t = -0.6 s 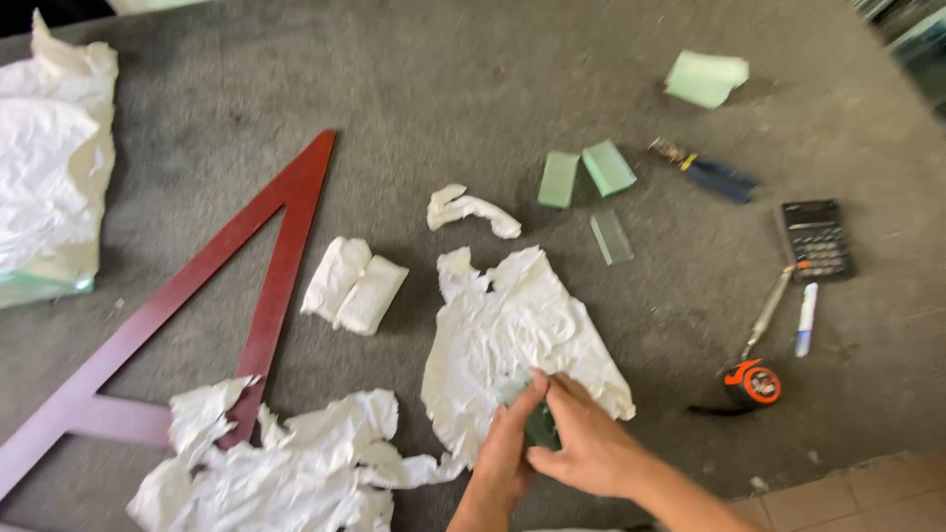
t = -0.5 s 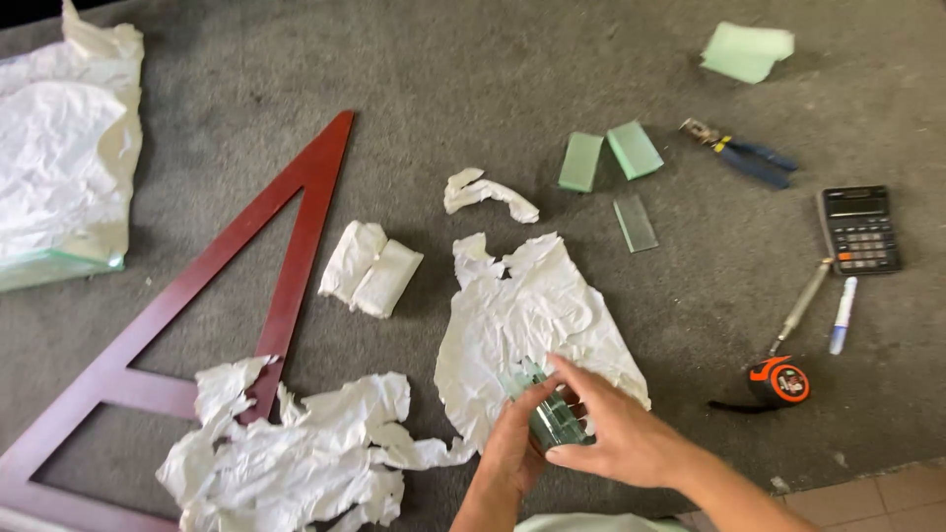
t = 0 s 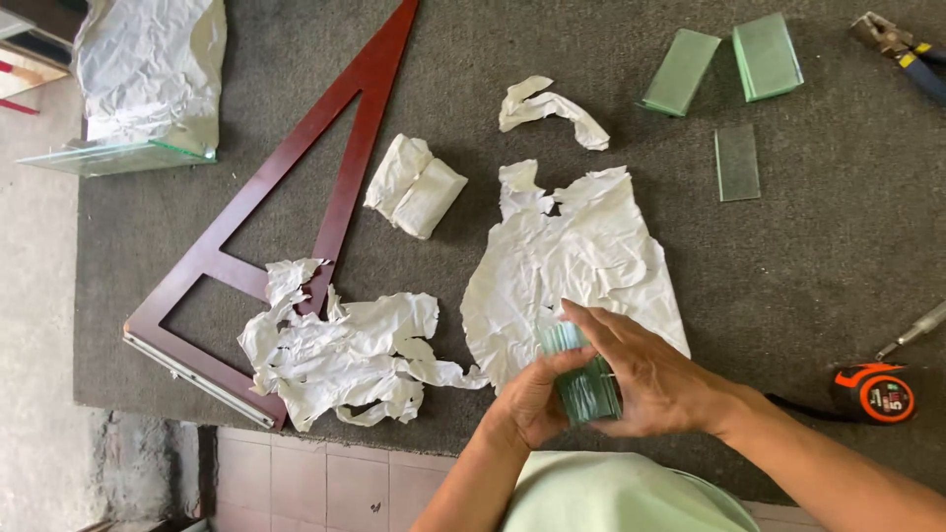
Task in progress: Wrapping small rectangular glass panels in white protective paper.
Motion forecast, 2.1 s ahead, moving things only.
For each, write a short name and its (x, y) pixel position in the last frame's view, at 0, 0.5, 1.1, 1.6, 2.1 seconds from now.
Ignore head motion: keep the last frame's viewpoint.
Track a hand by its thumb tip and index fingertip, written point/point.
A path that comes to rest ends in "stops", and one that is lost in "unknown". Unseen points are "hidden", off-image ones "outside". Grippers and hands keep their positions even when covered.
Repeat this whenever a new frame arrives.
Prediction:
thick stack of small glass panels: (581, 375) (553, 302) (572, 289) (558, 272) (543, 255)
stack of green rectangular glass panels: (767, 56) (767, 56) (767, 56) outside hidden
left hand: (592, 353)/(601, 350) (562, 333)/(539, 292) (592, 304)/(554, 268) unknown
right hand: (584, 434)/(564, 308) (642, 374)/(663, 250) (753, 103)/(784, 72) (707, 55)/(746, 46) unknown

